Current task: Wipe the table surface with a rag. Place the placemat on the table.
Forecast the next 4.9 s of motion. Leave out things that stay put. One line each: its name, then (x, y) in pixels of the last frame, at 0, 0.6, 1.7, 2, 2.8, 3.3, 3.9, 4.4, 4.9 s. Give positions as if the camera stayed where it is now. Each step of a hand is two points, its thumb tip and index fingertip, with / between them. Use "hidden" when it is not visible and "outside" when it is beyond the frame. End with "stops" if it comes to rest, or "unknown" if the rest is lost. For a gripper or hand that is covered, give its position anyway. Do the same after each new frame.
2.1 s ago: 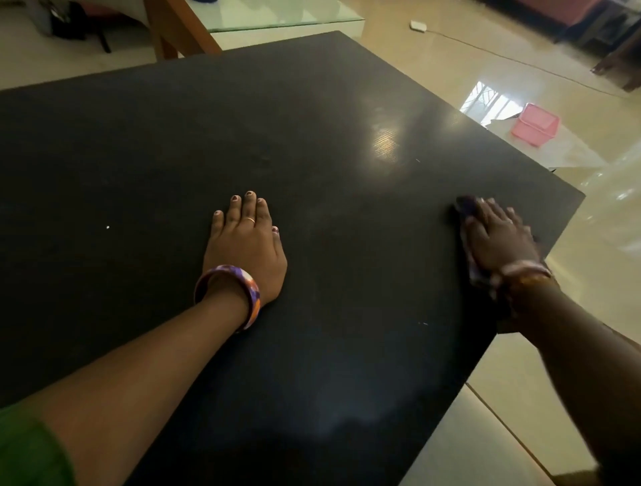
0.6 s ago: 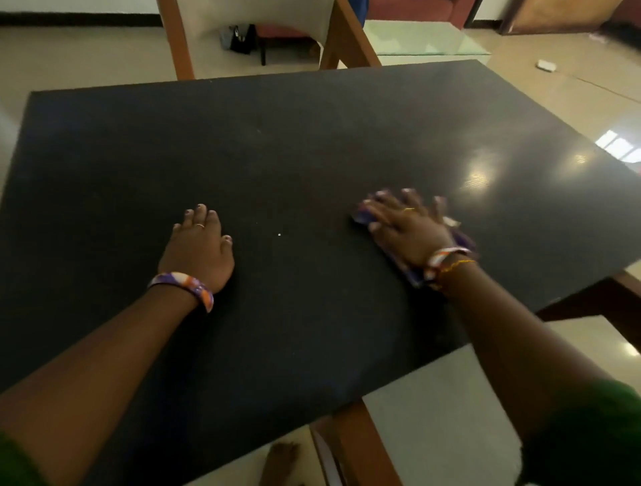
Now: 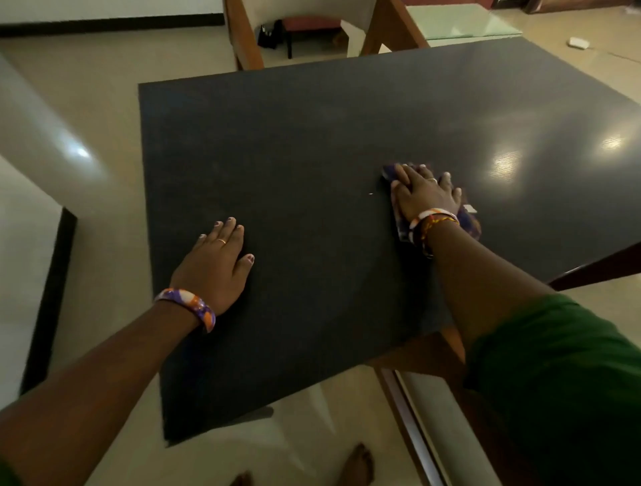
purple and orange checkered rag: (426, 208) (239, 355) outside outside outside outside outside outside outside
left hand: (243, 250)/(233, 217) (125, 339)/(143, 296) outside outside outside outside outside outside outside
right hand: (388, 181)/(392, 163) (198, 360)/(170, 336) outside outside outside outside outside outside outside

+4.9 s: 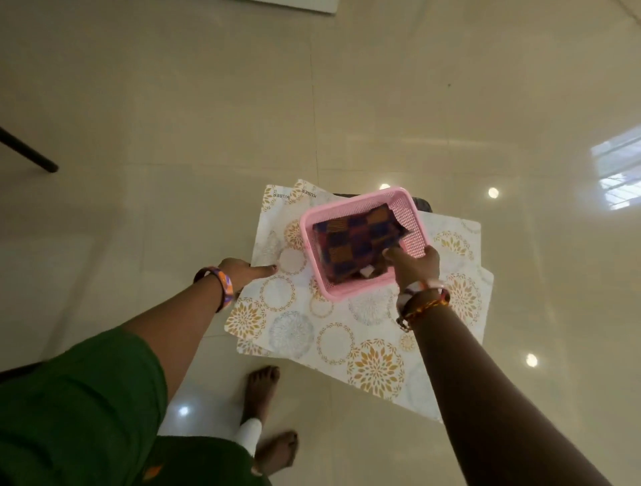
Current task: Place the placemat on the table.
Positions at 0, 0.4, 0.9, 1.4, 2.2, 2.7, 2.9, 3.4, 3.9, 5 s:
purple and orange checkered rag: (358, 241) (360, 242) (364, 260) (346, 284) hidden hidden hidden hidden hidden hidden
pink plastic basket: (366, 243) (370, 239) (375, 256) (354, 282) hidden hidden hidden hidden hidden hidden
white floral placemat: (361, 301) (357, 293) (193, 306) (145, 374) outside hidden hidden outside hidden hidden
white floral placemat: (351, 281) (352, 274) (195, 273) (159, 309) outside outside outside outside outside outside
left hand: (287, 262)/(256, 280) (275, 283)/(268, 268) (83, 381)/(86, 367) (40, 484)/(50, 461) unknown
right hand: (388, 254)/(415, 250) (355, 284)/(361, 277) (354, 280)/(350, 284) (237, 384)/(258, 386) outside unknown

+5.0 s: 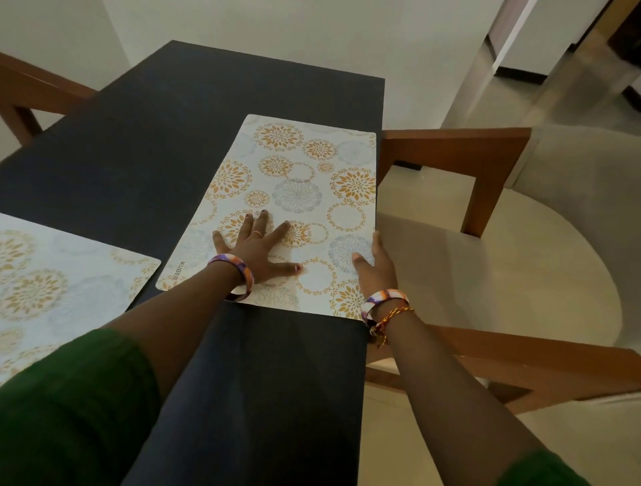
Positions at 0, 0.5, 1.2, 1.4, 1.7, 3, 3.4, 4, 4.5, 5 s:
white floral placemat: (50, 296) (50, 296) (50, 296) (50, 296) (50, 296) (100, 238) (130, 214) (150, 205) (139, 202) (123, 200)
left hand: (300, 266)/(288, 219) (298, 268)/(287, 219) (296, 269)/(287, 220) (295, 268)/(286, 219) (293, 262)/(285, 220) outside outside outside outside outside
right hand: (357, 252)/(375, 231) (361, 265)/(373, 243) (359, 269)/(370, 246) (360, 269)/(372, 246) (365, 271)/(376, 242) outside outside/(29, 270) (30, 248)/(81, 208) (33, 246)/(86, 206) (35, 244)/(87, 205)

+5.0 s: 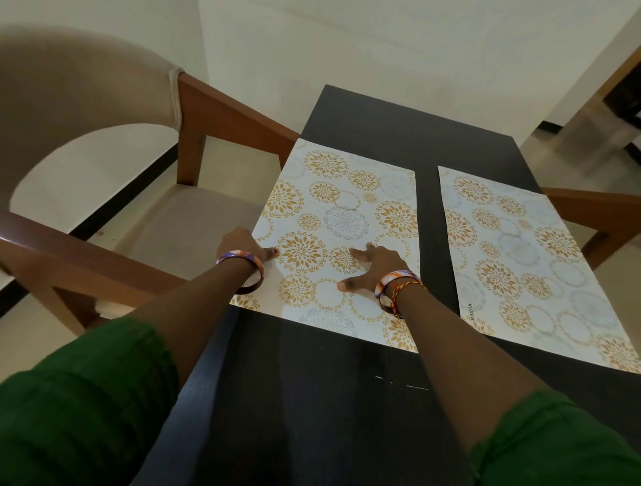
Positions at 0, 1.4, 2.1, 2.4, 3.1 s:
left hand: (278, 245)/(251, 243) (447, 342)/(428, 305) (595, 391)/(582, 338) outside outside
right hand: (336, 282)/(351, 245) (505, 350)/(513, 323) outside outside outside

